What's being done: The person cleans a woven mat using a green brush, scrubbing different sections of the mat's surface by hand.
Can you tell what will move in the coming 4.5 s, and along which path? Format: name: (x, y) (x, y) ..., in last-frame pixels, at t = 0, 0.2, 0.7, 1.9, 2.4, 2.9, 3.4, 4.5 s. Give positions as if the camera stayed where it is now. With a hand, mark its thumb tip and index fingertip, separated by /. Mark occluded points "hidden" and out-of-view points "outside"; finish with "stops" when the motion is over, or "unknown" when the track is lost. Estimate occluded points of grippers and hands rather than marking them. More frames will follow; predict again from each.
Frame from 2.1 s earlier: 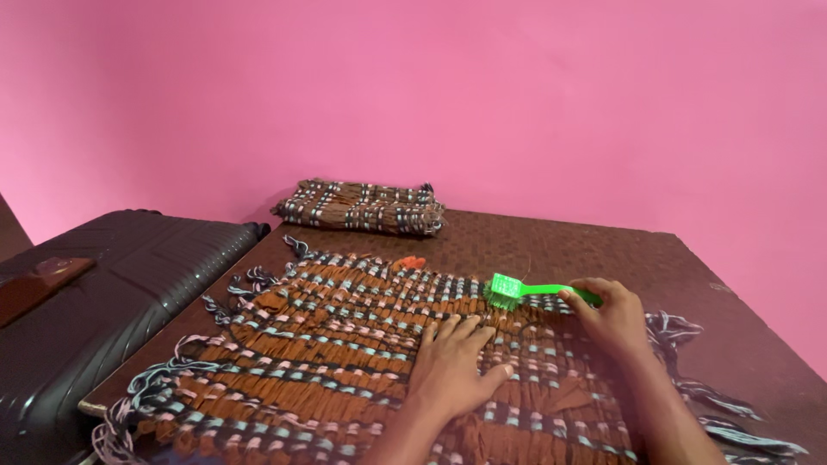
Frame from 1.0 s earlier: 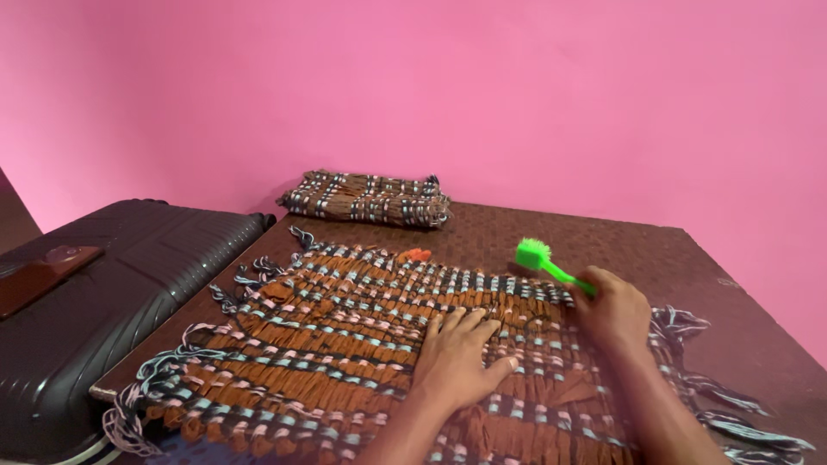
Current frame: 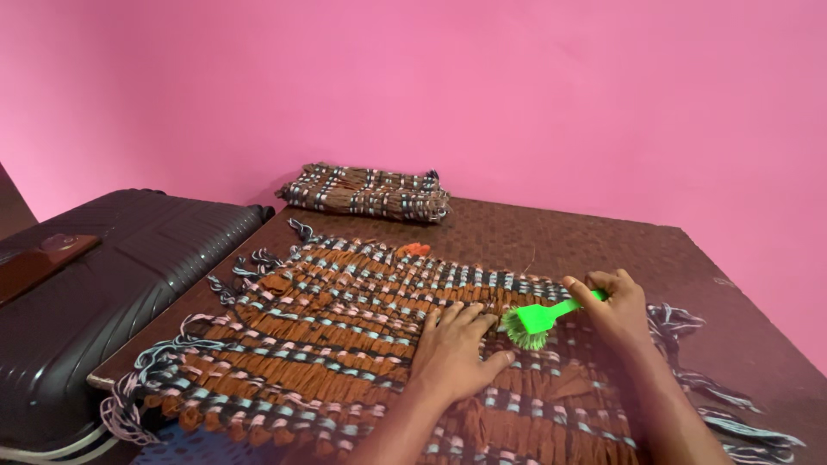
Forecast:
left hand: (510, 359)/(489, 315) (511, 365)/(488, 315) (526, 377)/(486, 315) (526, 386)/(487, 317) (527, 386)/(487, 317) (526, 386)/(488, 319) (527, 385)/(488, 318) (524, 372)/(489, 316)
right hand: (568, 283)/(589, 291) (563, 289)/(583, 308) (565, 289)/(584, 304) (570, 284)/(583, 290) (575, 279)/(587, 286) (580, 276)/(594, 293) (583, 272)/(597, 285) (582, 279)/(595, 288)

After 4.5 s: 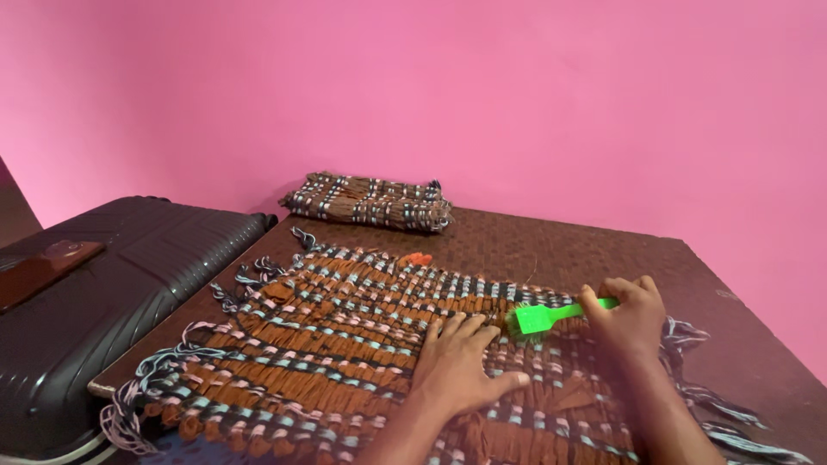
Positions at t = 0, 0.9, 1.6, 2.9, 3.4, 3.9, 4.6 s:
green scrub brush: (554, 315) (545, 327) (559, 307) (575, 284) (554, 297) (554, 292) (563, 284)
left hand: (526, 384)/(491, 326) (525, 392)/(488, 326) (525, 392)/(491, 327) (532, 382)/(515, 342) (538, 381)/(518, 332) stops
right hand: (585, 291)/(598, 300) (564, 293)/(584, 309) (585, 282)/(604, 296) (604, 276)/(616, 301) (574, 296)/(600, 307) (568, 297)/(604, 310) (582, 290)/(612, 303)

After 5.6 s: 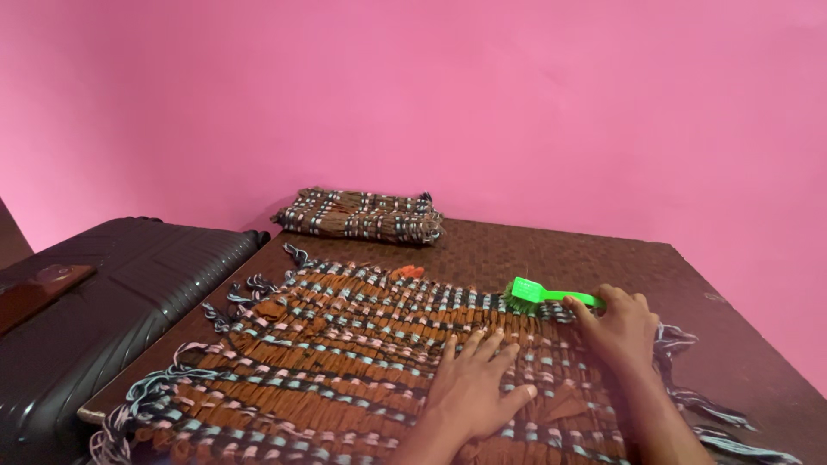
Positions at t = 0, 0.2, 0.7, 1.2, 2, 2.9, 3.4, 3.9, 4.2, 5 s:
green scrub brush: (549, 294) (551, 293) (556, 290) (560, 288) (549, 339) (542, 333) (545, 325) (545, 320) (545, 315) (546, 307)
left hand: (531, 391)/(511, 342) (530, 391)/(510, 342) (531, 390)/(510, 343) (530, 390)/(509, 343) (526, 387)/(481, 320) (526, 386)/(489, 326) (526, 386)/(489, 329) (525, 386)/(490, 333) stops
right hand: (567, 303)/(594, 305) (569, 301)/(594, 304) (571, 298)/(597, 303) (572, 300)/(599, 305) (567, 304)/(573, 321) (557, 311)/(580, 321) (561, 309)/(590, 316) (561, 308)/(593, 315) stops

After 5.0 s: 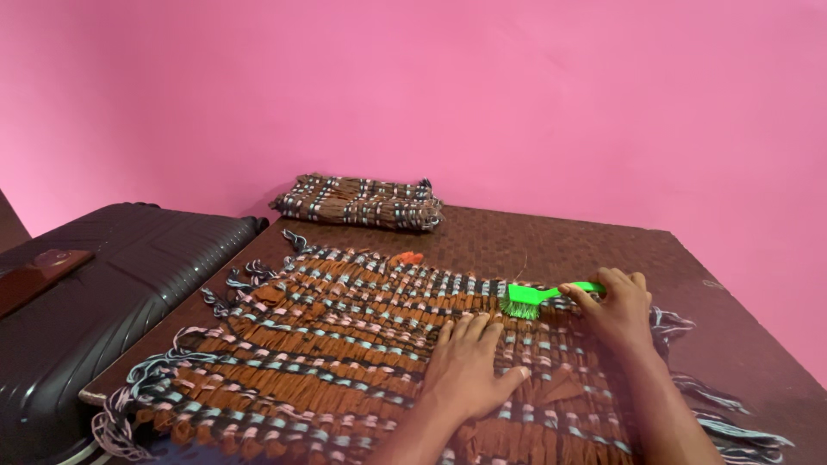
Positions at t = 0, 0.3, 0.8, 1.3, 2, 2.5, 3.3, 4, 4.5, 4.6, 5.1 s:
green scrub brush: (545, 293) (545, 291) (560, 280) (567, 275) (556, 279) (563, 320) (573, 329) (571, 331) (569, 327) (568, 325) (572, 317)
left hand: (524, 371)/(493, 320) (523, 371)/(492, 319) (523, 371)/(491, 320) (522, 372)/(491, 321) (520, 369)/(492, 321) (520, 370)/(492, 319) (547, 375)/(500, 322) (544, 374)/(502, 326) stops
right hand: (564, 290)/(593, 294) (564, 287)/(589, 292) (574, 286)/(600, 294) (578, 285)/(605, 287) (581, 279)/(595, 295) (584, 289)/(588, 307) (597, 301)/(607, 317) (595, 301)/(606, 313) (591, 297)/(604, 310) (593, 296)/(605, 309) (599, 290)/(613, 297)

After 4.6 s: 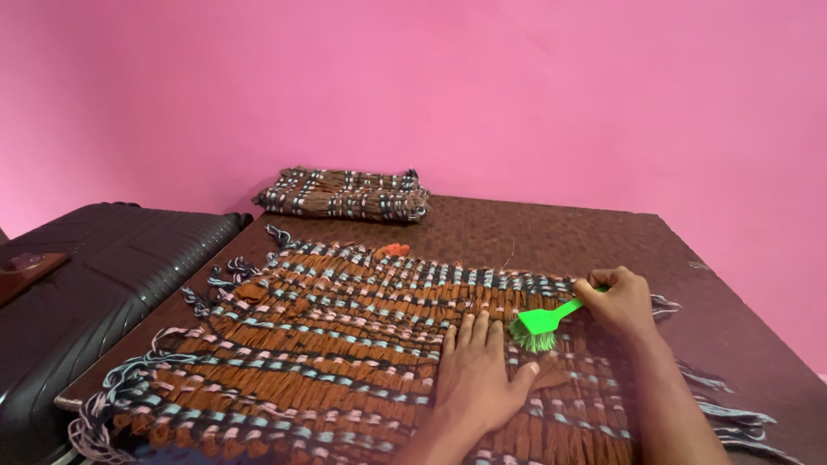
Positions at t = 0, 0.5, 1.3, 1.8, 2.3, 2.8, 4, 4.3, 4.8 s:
green scrub brush: (557, 314) (561, 305) (561, 299) (563, 292) (575, 300) (564, 314) (567, 296) (567, 293) (571, 286)
left hand: (531, 365)/(488, 318) (529, 366)/(488, 320) (530, 365)/(491, 319) (530, 365)/(493, 320) (542, 369)/(505, 323) stops
right hand: (581, 284)/(593, 296) (586, 277)/(601, 284) (590, 273)/(601, 289) (591, 268)/(610, 285) (601, 267)/(602, 275) (585, 284)/(597, 302) (595, 267)/(613, 275) (596, 263)/(612, 277) (602, 261)/(620, 276)

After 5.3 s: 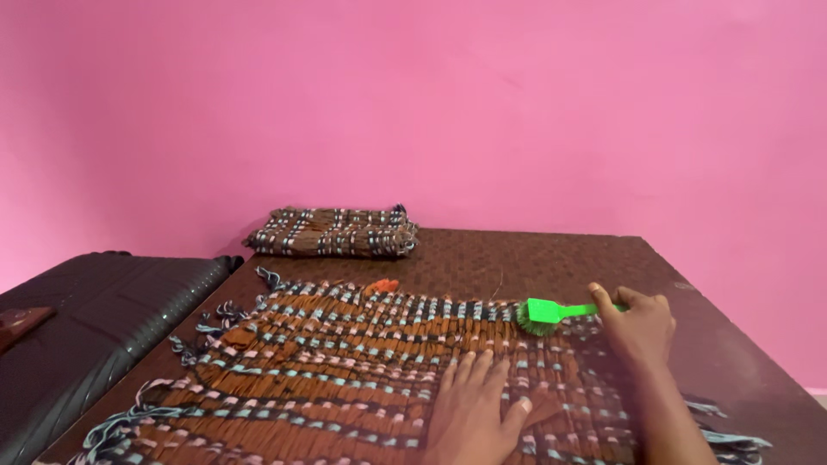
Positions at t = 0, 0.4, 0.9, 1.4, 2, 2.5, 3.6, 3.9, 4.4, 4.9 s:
green scrub brush: (565, 311) (565, 338) (571, 340) (564, 341) (564, 334) (566, 338) (566, 323) (567, 318) (569, 315) (578, 331)
left hand: (524, 404)/(498, 359) (525, 405)/(499, 361) (543, 401)/(532, 392) (539, 421)/(527, 396) (537, 407)/(525, 389) (536, 408)/(526, 390) (537, 412)/(525, 392) (538, 413)/(525, 393) (533, 409)/(538, 391) (544, 426)/(538, 404)
right hand: (593, 289)/(614, 300) (582, 307)/(604, 336) (584, 309)/(607, 334) (581, 311)/(599, 329) (578, 305)/(598, 329) (580, 309)/(597, 332) (591, 294)/(611, 301) (595, 292)/(612, 299) (595, 290)/(616, 296) (598, 297)/(621, 329)

